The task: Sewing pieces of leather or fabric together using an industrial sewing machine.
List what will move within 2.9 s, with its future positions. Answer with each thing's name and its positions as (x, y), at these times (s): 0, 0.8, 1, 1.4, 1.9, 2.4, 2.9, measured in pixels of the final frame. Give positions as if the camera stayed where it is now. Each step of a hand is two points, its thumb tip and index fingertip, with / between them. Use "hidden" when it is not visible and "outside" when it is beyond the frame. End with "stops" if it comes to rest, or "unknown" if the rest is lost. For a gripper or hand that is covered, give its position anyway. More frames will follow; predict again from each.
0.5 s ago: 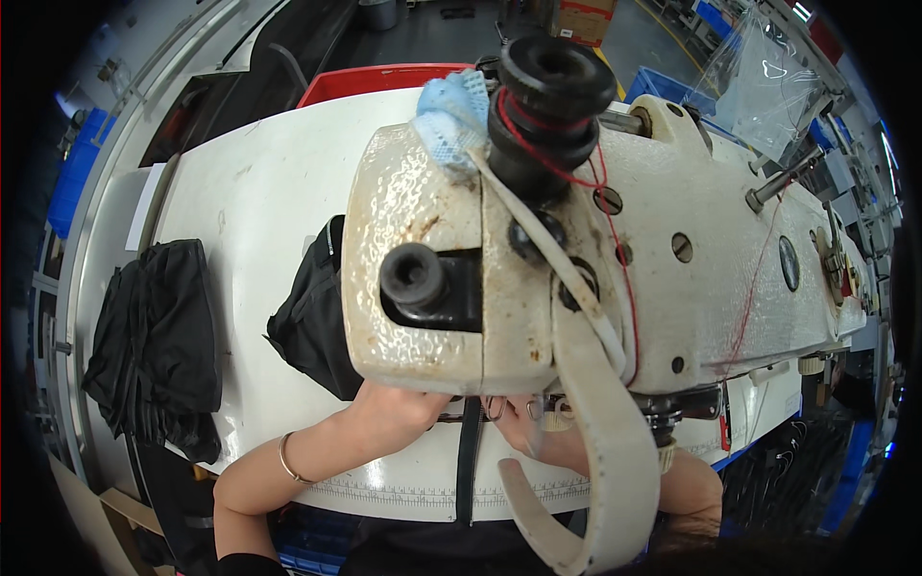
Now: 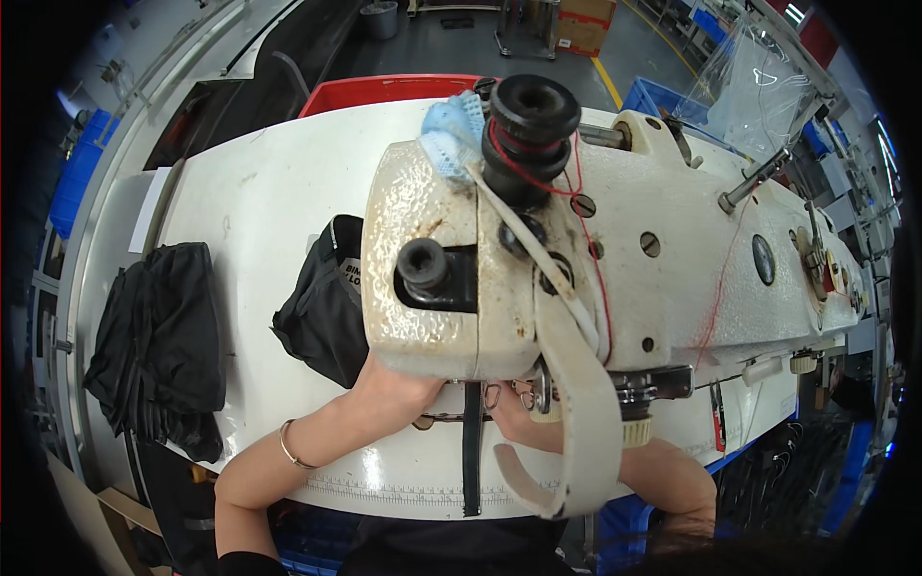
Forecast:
black fabric pouch with logo: (329, 310) (337, 347) (328, 345) (320, 345) (310, 367) (315, 391) (326, 325)
left hand: (442, 373)/(459, 354) (427, 403)/(457, 377) (437, 408)/(463, 383) (442, 404)/(465, 385) (425, 420)/(451, 401) (443, 434)/(460, 412) (434, 399)/(447, 384)
right hand: (507, 409)/(478, 394) (494, 417)/(470, 404) (506, 417)/(469, 401) (499, 433)/(472, 407) (488, 445)/(479, 427) (495, 445)/(493, 434) (492, 426)/(480, 402)

